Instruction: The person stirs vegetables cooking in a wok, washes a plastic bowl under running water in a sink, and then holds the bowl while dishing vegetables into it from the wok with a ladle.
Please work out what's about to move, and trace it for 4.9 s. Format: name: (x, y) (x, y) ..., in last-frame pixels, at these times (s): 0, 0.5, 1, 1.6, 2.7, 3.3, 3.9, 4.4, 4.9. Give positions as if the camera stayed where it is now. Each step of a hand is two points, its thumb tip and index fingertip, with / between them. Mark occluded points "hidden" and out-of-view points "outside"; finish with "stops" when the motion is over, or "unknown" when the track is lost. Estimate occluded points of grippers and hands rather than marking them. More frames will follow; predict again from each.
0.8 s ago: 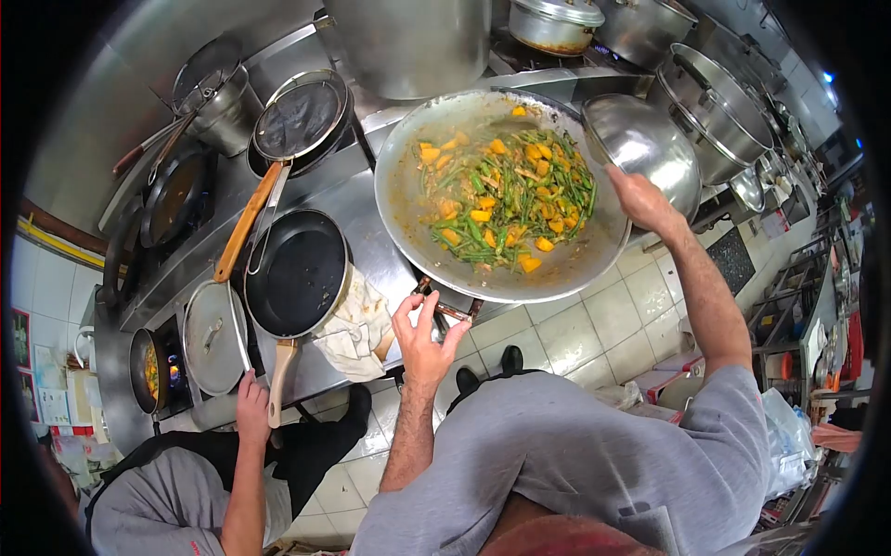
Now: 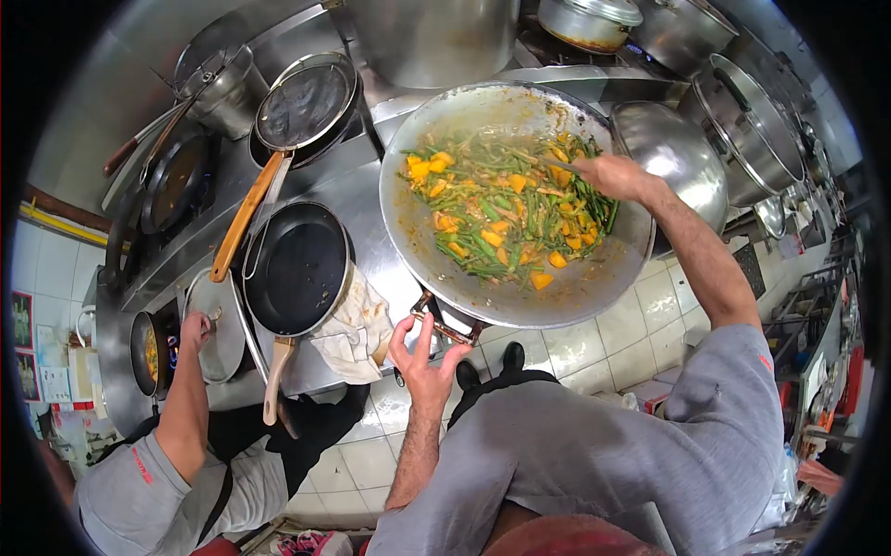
long-handled metal ladle: (540, 161) (627, 249) (619, 293) (539, 193) (529, 236) (550, 256) (579, 118) (569, 179) (599, 178)
left hand: (469, 349)/(429, 316) (468, 349)/(457, 330) (476, 350)/(466, 328) (477, 344)/(466, 336) (474, 351)/(464, 335) (476, 351)/(465, 334) (480, 349)/(465, 324) stops
right hand: (588, 180)/(581, 173) (684, 326)/(673, 283) (678, 366)/(673, 336) (572, 240)/(569, 221) (557, 293)/(556, 271) (591, 315)/(589, 291) (629, 147)/(614, 133) (643, 219)/(617, 196) (635, 217)/(629, 187)

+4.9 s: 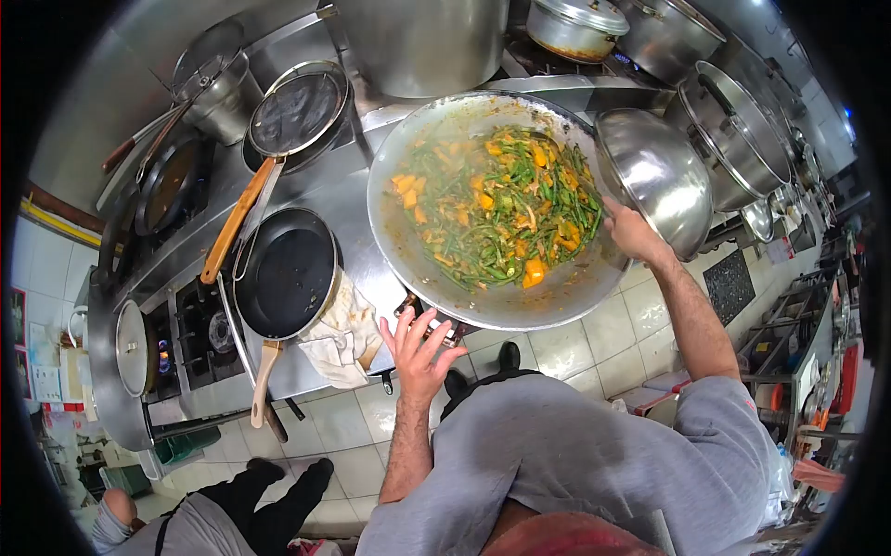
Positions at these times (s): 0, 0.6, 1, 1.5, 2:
long-handled metal ladle: (582, 183) (565, 203) (634, 260) (572, 220) (583, 211)
right hand: (618, 221)/(612, 191) (631, 272)/(613, 242) (701, 335)/(695, 305) (630, 265)/(610, 241) (625, 258)/(623, 232)

